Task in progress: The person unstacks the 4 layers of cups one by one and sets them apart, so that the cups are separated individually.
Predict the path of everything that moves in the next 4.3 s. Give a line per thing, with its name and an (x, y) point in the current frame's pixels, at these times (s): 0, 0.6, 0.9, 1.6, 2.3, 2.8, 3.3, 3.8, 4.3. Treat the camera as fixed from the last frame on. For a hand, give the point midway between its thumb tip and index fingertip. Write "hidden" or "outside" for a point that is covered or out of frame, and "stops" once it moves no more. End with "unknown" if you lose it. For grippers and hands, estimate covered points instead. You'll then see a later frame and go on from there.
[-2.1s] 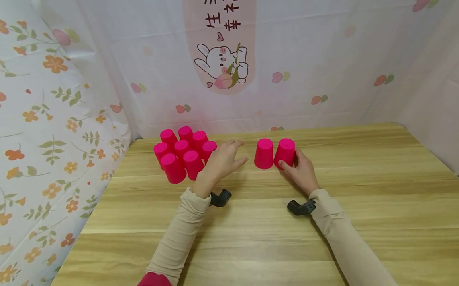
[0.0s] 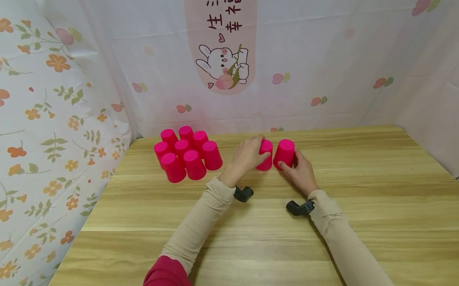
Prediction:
pink plastic cup: (265, 155) (253, 158) (242, 163) (198, 175) (184, 178) (182, 181) stops
pink plastic cup: (284, 154) (284, 154) (284, 154) (284, 154) (284, 154) (284, 154) (284, 154) (273, 154) (232, 163)
left hand: (270, 147) (258, 151) (247, 156) (200, 169) (183, 173) (180, 176) (178, 175) (169, 180) (178, 190)
right hand: (286, 157) (286, 157) (286, 157) (286, 157) (286, 157) (286, 157) (286, 157) (274, 155) (234, 163)

